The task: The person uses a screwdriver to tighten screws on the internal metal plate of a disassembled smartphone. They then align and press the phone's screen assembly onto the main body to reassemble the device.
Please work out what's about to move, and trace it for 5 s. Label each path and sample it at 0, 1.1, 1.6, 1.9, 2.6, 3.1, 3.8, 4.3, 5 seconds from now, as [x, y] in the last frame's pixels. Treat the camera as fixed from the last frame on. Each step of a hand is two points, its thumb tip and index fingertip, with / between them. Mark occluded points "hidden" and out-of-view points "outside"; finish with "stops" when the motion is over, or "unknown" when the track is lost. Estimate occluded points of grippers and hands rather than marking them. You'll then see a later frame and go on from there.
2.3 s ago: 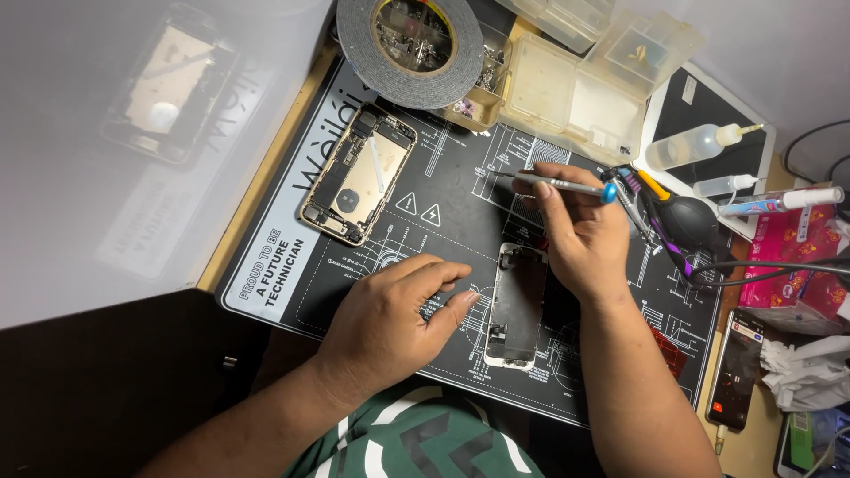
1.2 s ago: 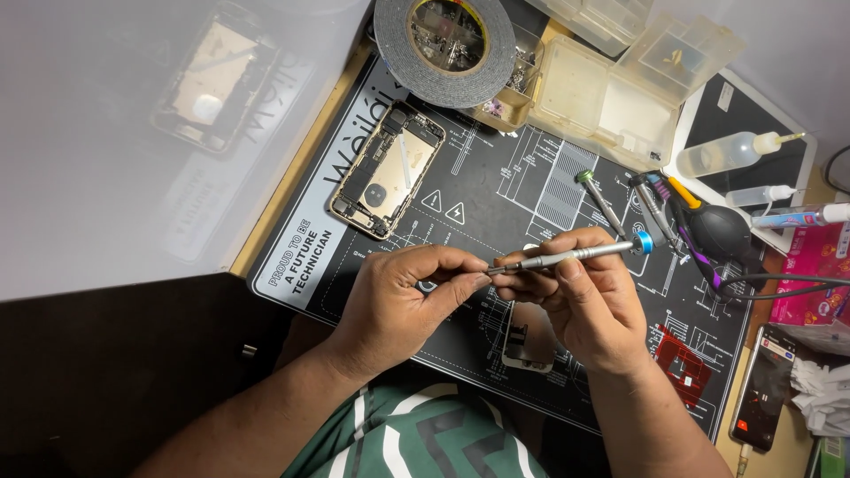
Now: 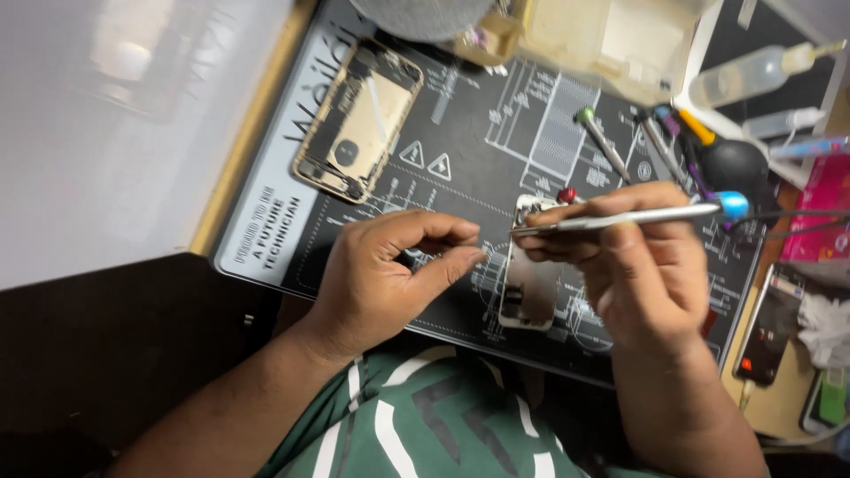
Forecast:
silver screwdriver with blue cap: [635, 218] [601, 349] [599, 347] [593, 350] [587, 352] [576, 341] [576, 333] [579, 336] [725, 288]
left hand: [480, 255]/[473, 237] [489, 309]/[512, 313] [495, 309]/[508, 315] [496, 308]/[508, 315] [491, 306]/[504, 318] [481, 306]/[500, 321] [485, 307]/[503, 317] [491, 310]/[508, 316] [477, 319]/[525, 317]
right hand: [612, 231]/[598, 217] [582, 350]/[585, 333] [574, 350]/[579, 329] [567, 351]/[575, 327] [617, 349]/[550, 323] [575, 365]/[612, 356] [581, 343]/[612, 339] [562, 340]/[616, 343] [726, 284]/[720, 277]

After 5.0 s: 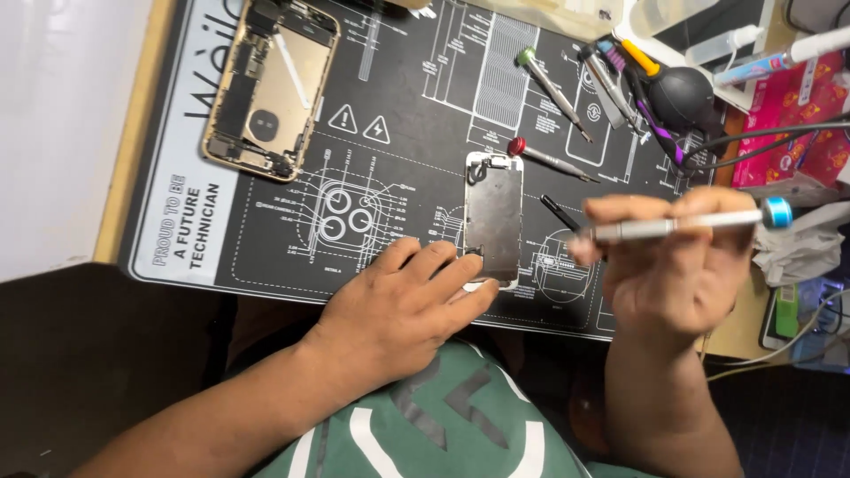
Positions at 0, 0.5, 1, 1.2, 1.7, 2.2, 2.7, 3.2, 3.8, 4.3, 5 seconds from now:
silver screwdriver with blue cap: [680, 226] [533, 43] [505, 44] [505, 48] [530, 55] [545, 176] [544, 185] [548, 185] [555, 196] [559, 222] [622, 283]
left hand: [437, 294]/[487, 285] [440, 296]/[483, 288] [438, 292]/[480, 285] [437, 290]/[490, 280] [454, 285]/[479, 254] [459, 243]/[448, 208] [463, 242]/[463, 224] [462, 239]/[454, 232] [460, 239]/[454, 231] [453, 240]/[456, 232] [461, 251]/[467, 248]
right hand: [680, 221]/[674, 215] [495, 54]/[510, 46] [467, 58]/[478, 51] [467, 60]/[478, 53] [484, 69]/[498, 64] [528, 176]/[528, 180] [522, 188]/[521, 188] [523, 191]/[525, 190] [523, 204]/[528, 200] [519, 231]/[531, 221] [584, 280]/[597, 272]

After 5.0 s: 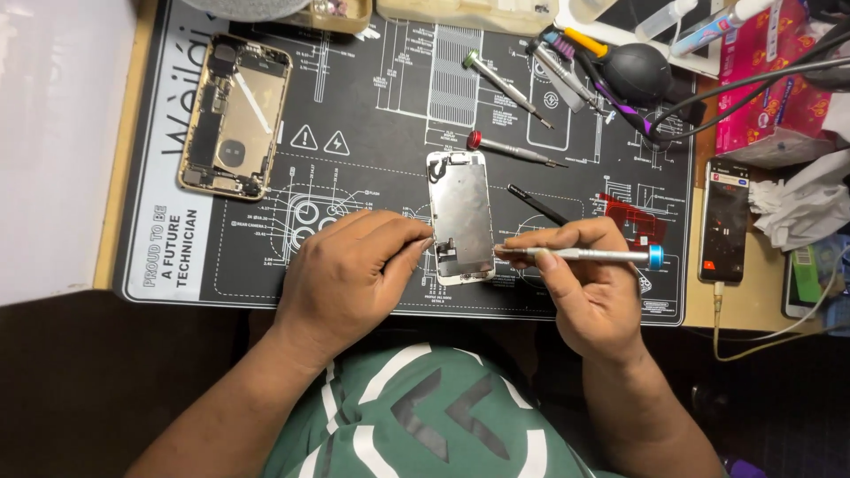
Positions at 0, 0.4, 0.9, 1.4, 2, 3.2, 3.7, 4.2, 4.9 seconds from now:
silver screwdriver with blue cap: [582, 254] [551, 280] [549, 279] [544, 281] [530, 285] [508, 277] [567, 245] [473, 40] [447, 39]
left hand: [421, 242]/[426, 238] [422, 242]/[425, 239] [420, 239]/[423, 243] [421, 237]/[423, 242] [424, 238]/[423, 242] [424, 242]/[420, 247] [420, 247]/[415, 253] [419, 249]/[406, 261] [416, 246]/[402, 259]
right hand: [546, 255]/[556, 246] [519, 283]/[526, 275] [513, 283]/[521, 273] [509, 284]/[517, 275] [492, 286]/[497, 275] [516, 286]/[532, 274] [519, 260]/[563, 197] [426, 67]/[441, 51] [404, 65]/[417, 53]

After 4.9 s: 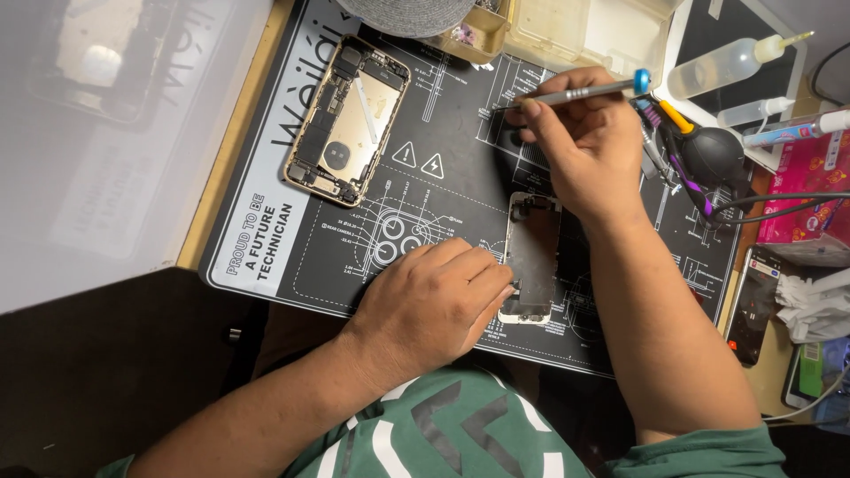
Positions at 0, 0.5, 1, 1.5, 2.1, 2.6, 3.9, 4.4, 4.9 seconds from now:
silver screwdriver with blue cap: [579, 93] [577, 216] [579, 228] [595, 239] [601, 249] [642, 301] [593, 344] [582, 334] [578, 331]
left hand: [504, 282]/[489, 293] [505, 271]/[499, 241] [513, 271]/[503, 267] [509, 273]/[500, 272] [510, 274]/[501, 273] [507, 295]/[512, 282] [506, 306]/[512, 273] stops
right hand: [527, 106]/[543, 98] [557, 228]/[552, 220] [553, 241]/[548, 233] [564, 252]/[563, 239] [566, 260]/[567, 247] [589, 304]/[599, 292] [548, 334]/[560, 322] [627, 347]/[559, 321] [595, 355]/[628, 347]

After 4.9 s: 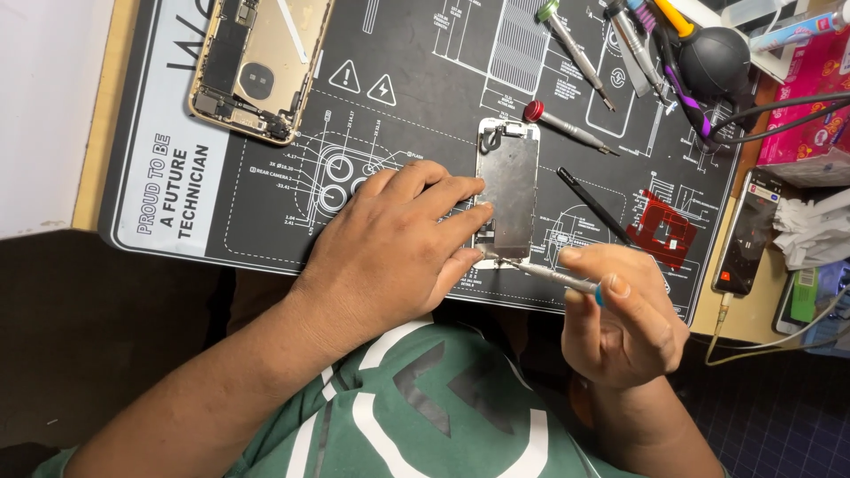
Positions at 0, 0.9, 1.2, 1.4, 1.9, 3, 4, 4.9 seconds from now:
silver screwdriver with blue cap: [555, 276] [561, 274] [557, 278] [561, 276] [563, 313] hidden [679, 186] [669, 177]
open gold phone body: [263, 50] [263, 50] [263, 50] [263, 50] [263, 50] [263, 50] [284, 33] [377, 181]
left hand: [478, 254]/[482, 216] [478, 252]/[482, 213] [478, 253]/[484, 213] [479, 254]/[482, 214] [476, 254]/[484, 214] [481, 254]/[487, 213] [328, 87]/outside [359, 220]/[399, 105]
right hand: [575, 301]/[610, 290] [572, 282]/[617, 282] [567, 284]/[611, 288] [559, 284]/[615, 286] [541, 298]/[543, 268] [521, 281]/[517, 261] [671, 185]/[679, 160] [508, 209]/[546, 221]

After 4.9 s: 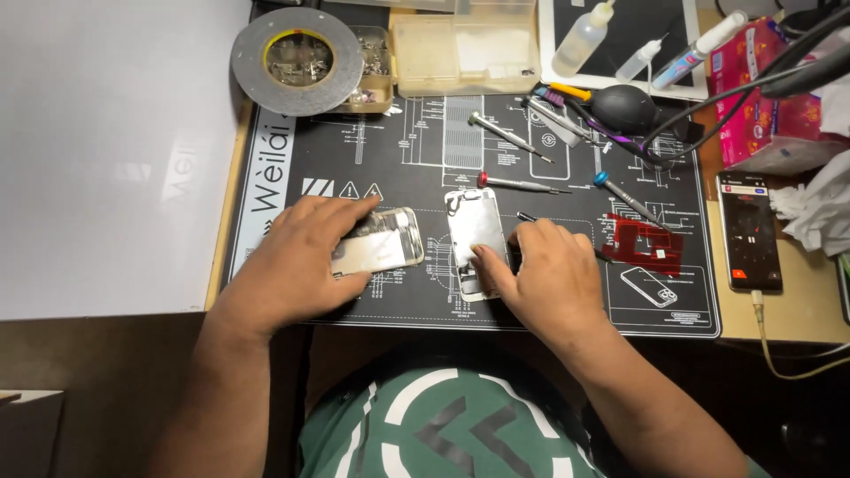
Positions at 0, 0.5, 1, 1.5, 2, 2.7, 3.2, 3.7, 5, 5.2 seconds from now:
white phone screen assembly with metal plate: [478, 243] [460, 235] [509, 200] [424, 206] [364, 188] [402, 180] [407, 181] [413, 184] [432, 202] [430, 198]
open gold phone body: [361, 243] [356, 255] [410, 248] [417, 254] [435, 247] [432, 263] stops
left hand: [363, 275]/[377, 198] [351, 291]/[328, 199] [404, 274]/[399, 183] [392, 213]/[412, 203] [376, 219]/[365, 233] [385, 219]/[383, 196] [384, 218]/[383, 199] [383, 217]/[384, 208] [394, 227]/[400, 202] [392, 224]/[399, 200]
right hand: [480, 251]/[519, 254] [445, 243]/[493, 226] [518, 204]/[506, 192] [446, 226]/[423, 203] [444, 282]/[470, 225] [433, 203]/[423, 189] [430, 212]/[427, 211] [430, 225]/[439, 225] [409, 233]/[408, 219] [413, 236]/[408, 220]

